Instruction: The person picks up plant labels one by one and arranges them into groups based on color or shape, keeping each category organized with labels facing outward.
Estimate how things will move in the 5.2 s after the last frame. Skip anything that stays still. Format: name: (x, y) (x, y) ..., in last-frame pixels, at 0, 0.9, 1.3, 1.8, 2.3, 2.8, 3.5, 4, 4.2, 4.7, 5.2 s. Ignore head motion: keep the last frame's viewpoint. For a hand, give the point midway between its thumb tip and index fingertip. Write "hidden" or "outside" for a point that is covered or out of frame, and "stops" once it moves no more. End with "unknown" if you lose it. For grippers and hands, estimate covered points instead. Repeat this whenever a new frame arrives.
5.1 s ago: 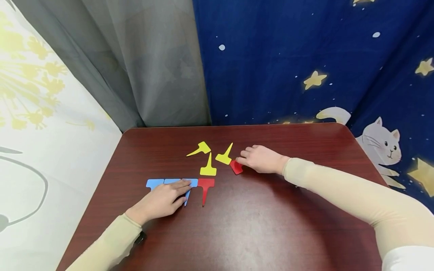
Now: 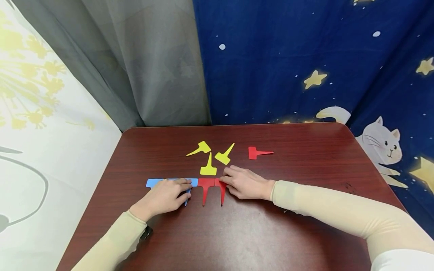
left hand: (187, 192) (187, 191) (187, 191) (187, 191) (186, 191) (195, 194) (202, 199) (202, 200) unknown
right hand: (219, 185) (220, 183) (221, 181) (227, 176) (228, 177) (236, 166) (257, 156) stops

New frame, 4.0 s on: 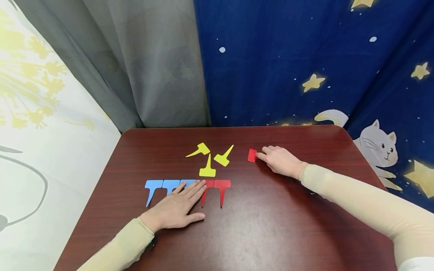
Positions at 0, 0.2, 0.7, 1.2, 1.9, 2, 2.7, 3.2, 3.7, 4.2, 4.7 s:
red plant label: (254, 156) (254, 158) (256, 160) (255, 157) (257, 160) (254, 163) (242, 177) (242, 181) (241, 186) stops
right hand: (258, 159) (259, 160) (260, 162) (258, 159) (257, 161) (256, 164) (243, 180) (239, 182) (237, 188) stops

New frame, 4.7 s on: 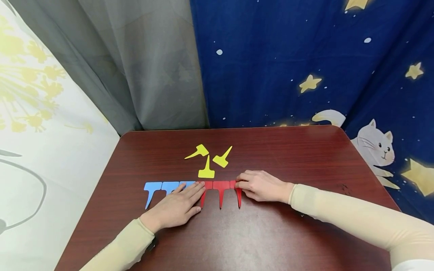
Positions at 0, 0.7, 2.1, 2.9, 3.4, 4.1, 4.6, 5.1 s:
yellow plant label: (222, 160) (222, 160) (221, 160) (221, 157) (226, 151) (243, 161) (251, 174) (252, 182)
right hand: (236, 190) (235, 189) (224, 155) (225, 156) (229, 152) (247, 164) (255, 178) (257, 188)

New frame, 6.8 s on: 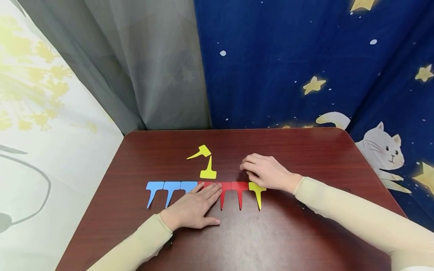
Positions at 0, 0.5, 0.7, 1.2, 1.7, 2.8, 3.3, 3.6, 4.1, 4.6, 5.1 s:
yellow plant label: (208, 172) (208, 172) (208, 172) (207, 175) (208, 174) (221, 170) (233, 164) (245, 161) (263, 165) (278, 174) (280, 181)
right hand: (241, 172) (216, 170) (208, 172) (200, 180) (202, 180) (212, 171) (225, 164) (238, 160) (258, 162) (273, 172) (276, 180)

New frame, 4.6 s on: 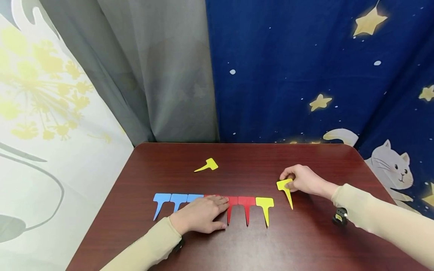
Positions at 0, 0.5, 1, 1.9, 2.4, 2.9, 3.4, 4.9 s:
yellow plant label: (285, 187) (287, 194) (285, 201) (283, 205) stops
right hand: (280, 185) (283, 193) (283, 199) (280, 202) (277, 193) (248, 175) (220, 166) (209, 162)

